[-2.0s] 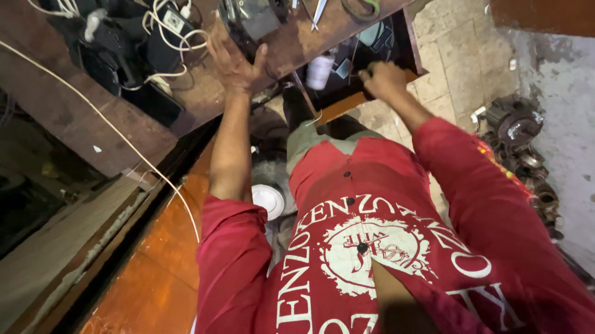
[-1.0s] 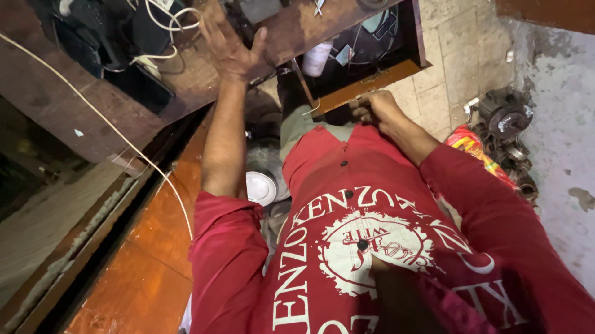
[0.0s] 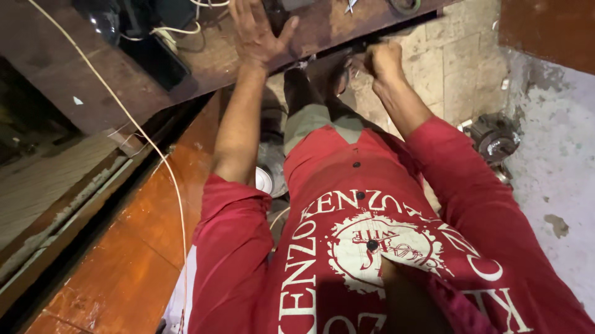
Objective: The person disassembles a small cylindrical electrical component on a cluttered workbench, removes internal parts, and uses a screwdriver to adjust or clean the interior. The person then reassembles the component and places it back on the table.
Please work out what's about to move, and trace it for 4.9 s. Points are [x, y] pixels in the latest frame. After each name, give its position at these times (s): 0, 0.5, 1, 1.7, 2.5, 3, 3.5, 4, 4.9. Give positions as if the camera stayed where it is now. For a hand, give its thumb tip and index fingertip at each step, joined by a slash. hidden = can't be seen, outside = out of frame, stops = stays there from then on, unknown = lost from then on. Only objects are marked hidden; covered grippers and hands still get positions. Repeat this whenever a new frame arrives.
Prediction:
small grey electric motor with metal bracket: [284, 6] outside outside outside outside outside outside stops
right hand: [367, 49]/[368, 53] outside outside outside outside outside outside outside outside

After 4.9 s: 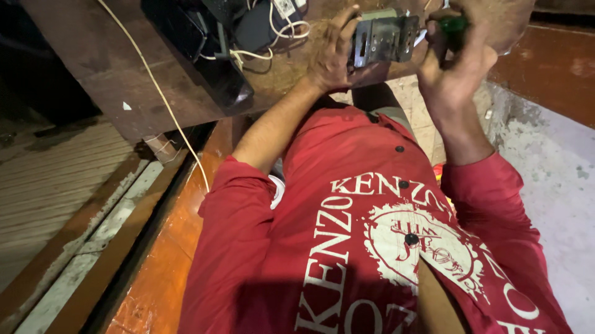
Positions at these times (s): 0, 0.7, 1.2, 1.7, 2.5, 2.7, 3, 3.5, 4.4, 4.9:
small grey electric motor with metal bracket: [384, 39] [387, 36] [388, 33] [388, 31] [390, 29] [393, 27] [392, 30] [395, 34] [362, 31] [371, 52]
green-handled screwdriver: [441, 25] [432, 58] [418, 70] [393, 71] [418, 67] [424, 75] [418, 69] [402, 67] [452, 8] [414, 5]
left hand: [374, 63]/[356, 17] [376, 60]/[358, 13] [378, 58]/[360, 13] [382, 65]/[360, 10] [380, 60]/[362, 7] [381, 60]/[363, 6] [381, 59]/[365, 7] [383, 65]/[369, 14] [361, 56]/outside [366, 79]/[377, 16]
right hand: [438, 23]/outside [431, 58]/[463, 37] [411, 62]/[431, 51] [404, 77]/[394, 80] [420, 62]/[435, 54] [419, 72]/[430, 67] [432, 88]/[422, 62] [415, 88]/[415, 76] [423, 20]/outside [394, 21]/outside

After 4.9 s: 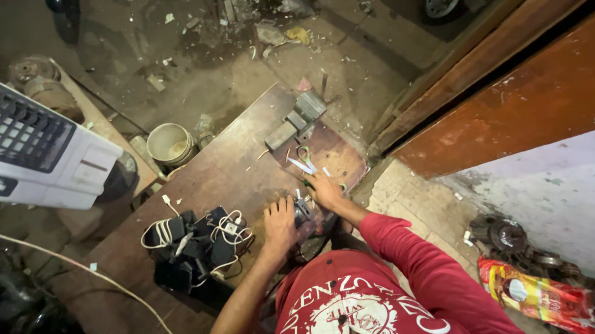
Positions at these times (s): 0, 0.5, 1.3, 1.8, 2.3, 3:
small grey electric motor with metal bracket: [299, 213] [293, 196] [299, 200] [306, 206] [310, 211] [311, 210]
left hand: [309, 228]/[288, 197] [299, 212]/[286, 185] [294, 212]/[281, 204] [309, 225]/[284, 208] [314, 234]/[285, 211] [300, 218]/[295, 212]
right hand: [310, 189]/[304, 176] [302, 198]/[303, 188] [311, 202]/[313, 178] [324, 216]/[321, 190] [333, 223]/[322, 191] [323, 205]/[321, 195]

